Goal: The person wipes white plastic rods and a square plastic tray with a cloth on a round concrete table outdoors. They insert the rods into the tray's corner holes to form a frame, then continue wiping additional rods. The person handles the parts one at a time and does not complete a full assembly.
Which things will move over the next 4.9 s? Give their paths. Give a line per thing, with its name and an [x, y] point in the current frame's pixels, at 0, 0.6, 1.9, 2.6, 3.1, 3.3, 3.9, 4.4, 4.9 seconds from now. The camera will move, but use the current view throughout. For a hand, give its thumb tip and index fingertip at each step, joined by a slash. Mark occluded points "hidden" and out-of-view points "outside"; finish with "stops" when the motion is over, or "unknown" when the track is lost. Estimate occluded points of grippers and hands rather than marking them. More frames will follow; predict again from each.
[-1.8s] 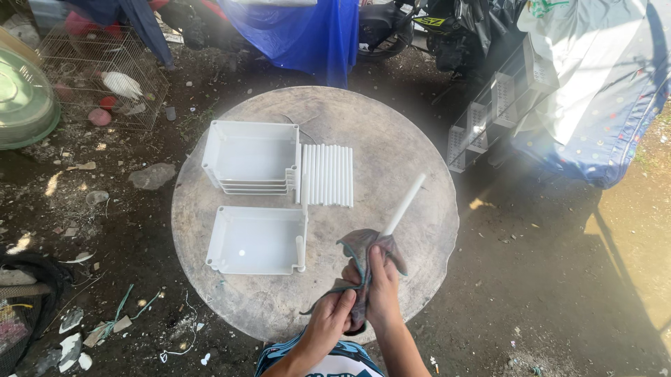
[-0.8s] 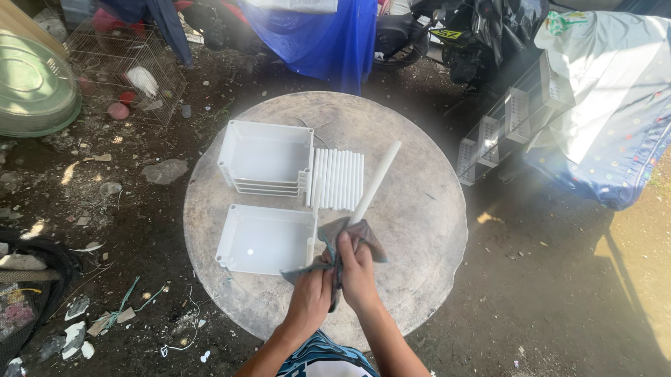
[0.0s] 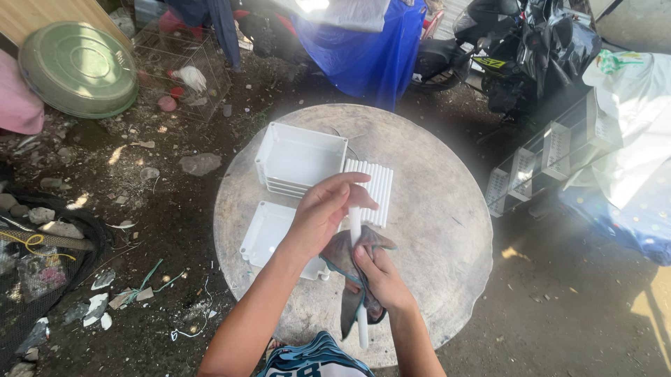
gray patterned cloth: [353, 267] [350, 282] [362, 290] stops
white plastic rod: [359, 272] [308, 209] [329, 235] [356, 244] [344, 244] [336, 248] [343, 250] [331, 252] [343, 243]
white plastic tray with corner rods: [279, 241] [279, 241] [281, 232] [284, 231] [288, 222] [288, 221] [282, 220] [282, 221] [288, 218]
left hand: [350, 186]/[370, 179] [278, 140]/[274, 120] [235, 233]/[230, 241] [244, 234]/[236, 231] [256, 228]/[252, 218] [267, 229]/[260, 215] [266, 246]/[260, 231] [269, 248]/[265, 232] [271, 249]/[271, 235]
right hand: [359, 245]/[351, 257] [343, 278]/[346, 286] [354, 274]/[347, 270] [374, 284]/[367, 277] [374, 276]/[374, 271] [372, 272]/[371, 267] [384, 261]/[380, 255] [380, 264]/[377, 258] [399, 240]/[395, 238]

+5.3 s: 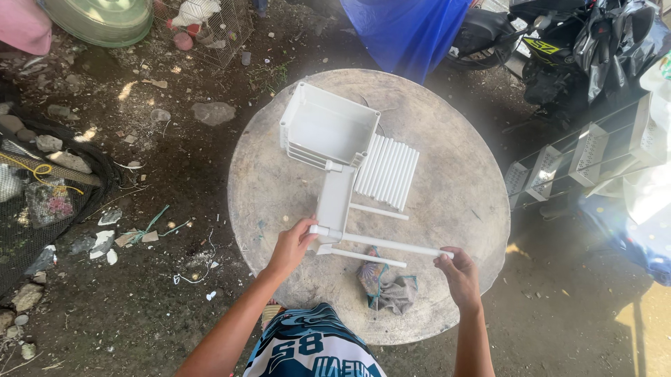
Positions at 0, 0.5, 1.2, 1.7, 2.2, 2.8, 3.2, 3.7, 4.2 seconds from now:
white plastic rod: [385, 244] [383, 242] [374, 251] [372, 249] stops
white plastic tray with corner rods: [334, 205] [333, 204] [332, 205] [331, 204] [326, 201] [322, 200] [323, 200] stops
left hand: [316, 236]/[317, 226] [313, 234]/[315, 224] [314, 230]/[312, 222] [312, 229]/[310, 222] [306, 226]/[304, 218] [304, 225]/[302, 218] [305, 227]/[303, 219] [306, 227]/[304, 219] [310, 225]/[308, 220]
right hand: [444, 256]/[440, 250] [443, 246]/[438, 260] [393, 262]/[394, 254] [393, 257]/[390, 255] [400, 260]/[399, 253] [401, 251]/[401, 242] [401, 251]/[401, 254] [401, 251]/[405, 247] [405, 253]/[406, 257]

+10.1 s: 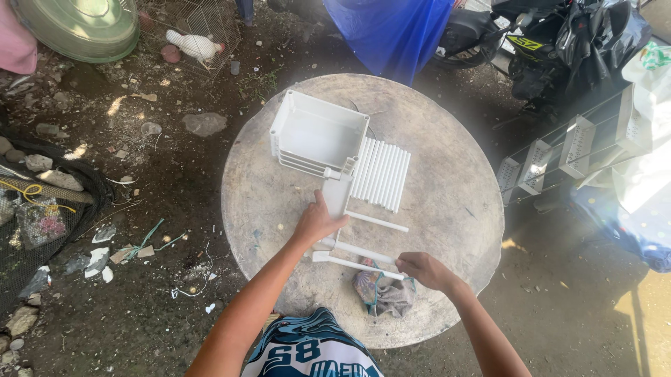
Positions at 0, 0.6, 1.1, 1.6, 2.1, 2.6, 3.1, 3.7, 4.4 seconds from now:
white plastic rod: [371, 254] [371, 257] [371, 256] [371, 256] [370, 257] [368, 259] [369, 257] [368, 258] [329, 209]
white plastic tray with corner rods: [333, 210] [335, 211] [333, 211] [333, 210] [331, 211] [332, 211] [332, 212] [329, 213] [323, 222]
left hand: [347, 220]/[318, 192] [346, 221]/[319, 193] [344, 222]/[317, 192] [344, 220]/[317, 193] [343, 220]/[317, 193] [344, 223]/[318, 195] [345, 222]/[317, 194] [343, 221]/[316, 195] [291, 206]/[285, 204]
right hand: [398, 262]/[401, 271] [398, 267]/[407, 272] [397, 266]/[404, 270] [398, 267]/[408, 275] [397, 268]/[402, 269] [397, 272]/[405, 278] [398, 270]/[404, 267] [396, 268]/[407, 278] [446, 235]/[471, 216]

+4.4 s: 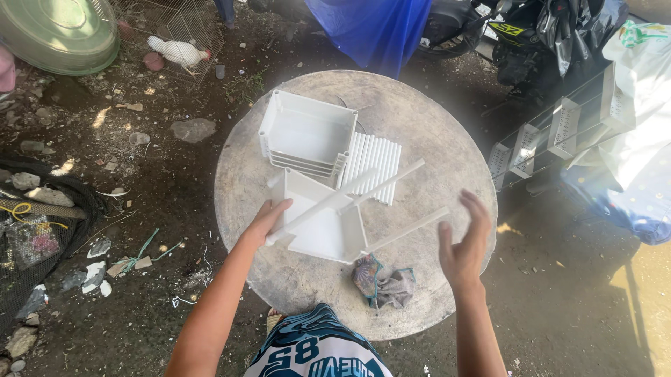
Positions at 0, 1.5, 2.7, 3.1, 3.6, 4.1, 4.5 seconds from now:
gray patterned cloth: [383, 284] [383, 284] [347, 283] [382, 218] [350, 232] [339, 240] [380, 207]
white plastic rod: [325, 203] [253, 235] [270, 249] [276, 274] [292, 300] [285, 297] [279, 293]
white plastic tray with corner rods: [320, 217] [309, 229] [315, 230] [327, 225] [353, 233] [354, 218] [328, 204]
left hand: [287, 203]/[281, 202] [269, 244]/[263, 232] [282, 238]/[278, 231] [289, 261]/[287, 235] [297, 262]/[300, 231] [295, 249]/[298, 214] [276, 238]/[271, 198]
right hand: [439, 217]/[462, 196] [349, 258]/[360, 237] [353, 294]/[363, 273] [375, 239]/[385, 216] [319, 232]/[327, 205] [326, 245]/[306, 235] [377, 217]/[372, 203]

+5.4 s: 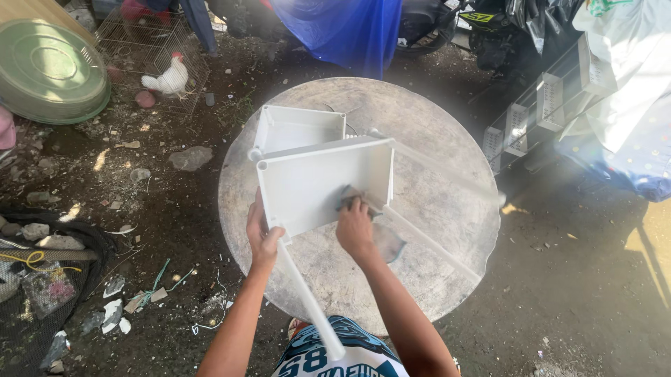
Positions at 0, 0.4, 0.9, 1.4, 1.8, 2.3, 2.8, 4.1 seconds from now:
gray patterned cloth: [362, 213] [340, 231] [328, 243] [360, 214] [325, 259] [316, 223] [316, 234] [345, 233]
white plastic rod: [307, 296] [303, 286] [295, 283] [311, 285] [281, 263] [288, 270] [279, 268] [316, 271]
white plastic tray with corner rods: [325, 188] [325, 190] [333, 199] [335, 196] [328, 199] [352, 223] [360, 223] [331, 202]
left hand: [280, 230]/[266, 188] [279, 227]/[267, 189] [283, 229]/[280, 200] [286, 227]/[276, 188] [279, 229]/[277, 207] [294, 239]/[297, 212] [299, 239]/[309, 221] [287, 225]/[285, 199]
right hand: [348, 219]/[345, 207] [344, 229]/[328, 228] [339, 238]/[323, 243] [359, 213]/[366, 185] [333, 232]/[315, 228] [308, 239]/[307, 224] [317, 236]/[304, 223] [351, 240]/[353, 225]

